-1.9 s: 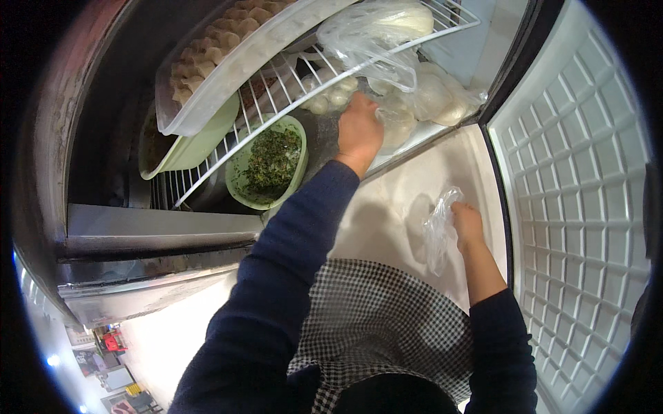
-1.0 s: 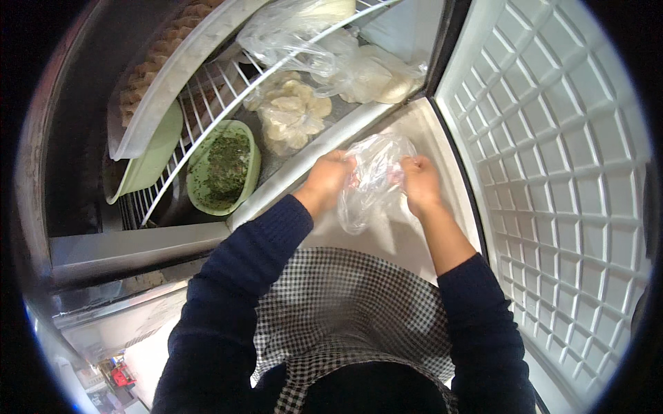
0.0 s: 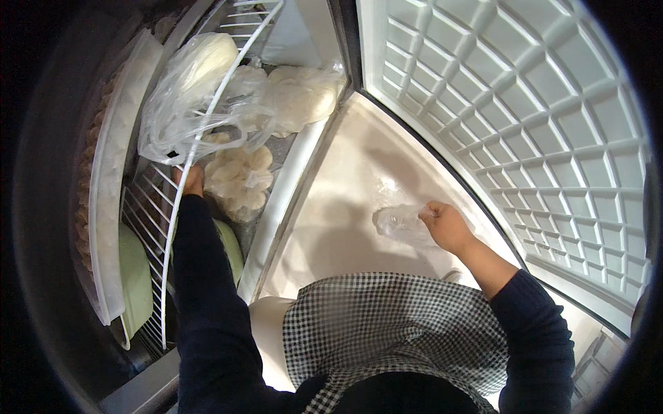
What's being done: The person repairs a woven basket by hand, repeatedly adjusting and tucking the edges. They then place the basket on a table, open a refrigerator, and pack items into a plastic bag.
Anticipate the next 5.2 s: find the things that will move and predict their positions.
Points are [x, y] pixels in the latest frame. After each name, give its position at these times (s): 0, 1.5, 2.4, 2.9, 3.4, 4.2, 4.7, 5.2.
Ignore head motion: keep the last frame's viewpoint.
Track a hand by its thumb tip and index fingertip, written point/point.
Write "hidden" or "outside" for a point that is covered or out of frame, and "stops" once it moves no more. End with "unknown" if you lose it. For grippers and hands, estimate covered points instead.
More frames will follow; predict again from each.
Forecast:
clear plastic bag: [404, 225] [267, 139] [288, 149] [287, 141] [289, 158] [305, 191] [313, 181] [318, 174]
small bag of dumplings: [238, 178] [238, 178] [238, 178] [238, 178] [219, 185] [247, 228] [278, 214] [279, 158]
bagged white dough pieces: hidden [233, 189] [295, 162] [289, 156] [296, 165] hidden hidden hidden
left hand: [192, 157]/[189, 160] [188, 161]/[194, 148] [268, 153]/[268, 143] [266, 161]/[266, 156] [241, 194]/[222, 174] [231, 176]/[233, 171] [272, 134]/[272, 131] [284, 155]/[261, 142]
right hand: [421, 216]/[426, 216] [318, 104]/[308, 115] [332, 125]/[333, 125] [307, 120]/[309, 124] [319, 134]/[321, 119] [277, 185]/[254, 140] [288, 132]/[291, 123] [347, 102]/[334, 112]

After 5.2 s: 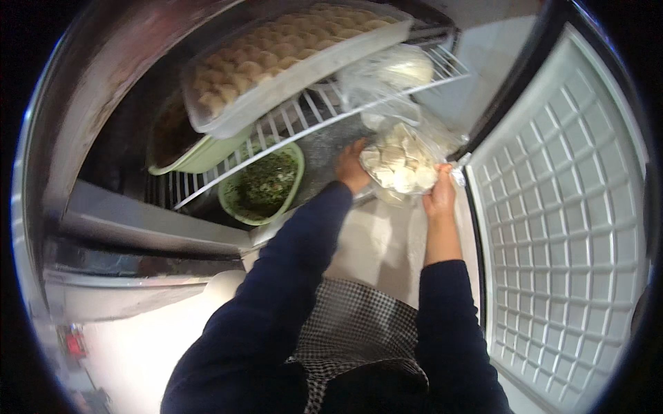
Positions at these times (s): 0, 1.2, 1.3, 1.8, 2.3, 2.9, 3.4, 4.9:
clear plastic bag: [394, 195] [373, 186] [373, 184] [377, 192] [375, 199] [378, 172] [351, 170] [363, 167]
small bag of dumplings: [399, 160] [410, 161] [410, 159] [412, 156] [395, 164] [383, 144] [346, 164] [356, 164]
left hand: [378, 163]/[369, 142] [364, 138]/[353, 147] [360, 130]/[350, 139] [330, 182]/[353, 182] [348, 153]/[343, 154] [342, 140]/[346, 109] [311, 137]/[318, 113] [354, 140]/[351, 141]
right hand: [449, 163]/[435, 164] [455, 178]/[440, 171] [450, 179]/[437, 172] [447, 174]/[441, 169] [436, 179]/[433, 166] [402, 181]/[401, 181] [362, 207]/[356, 200] [399, 163]/[399, 151]

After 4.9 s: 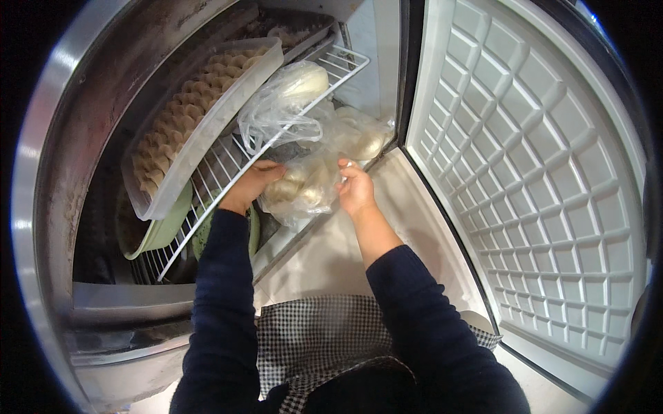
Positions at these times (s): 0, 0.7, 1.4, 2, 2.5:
clear plastic bag: [305, 188] [315, 182] outside hidden hidden
left hand: [287, 168]/[286, 169] [290, 169]/[290, 163] [351, 363]/[375, 359] unknown
right hand: [336, 172]/[334, 160] [337, 163]/[338, 156] outside/[320, 370] outside outside/[424, 390]

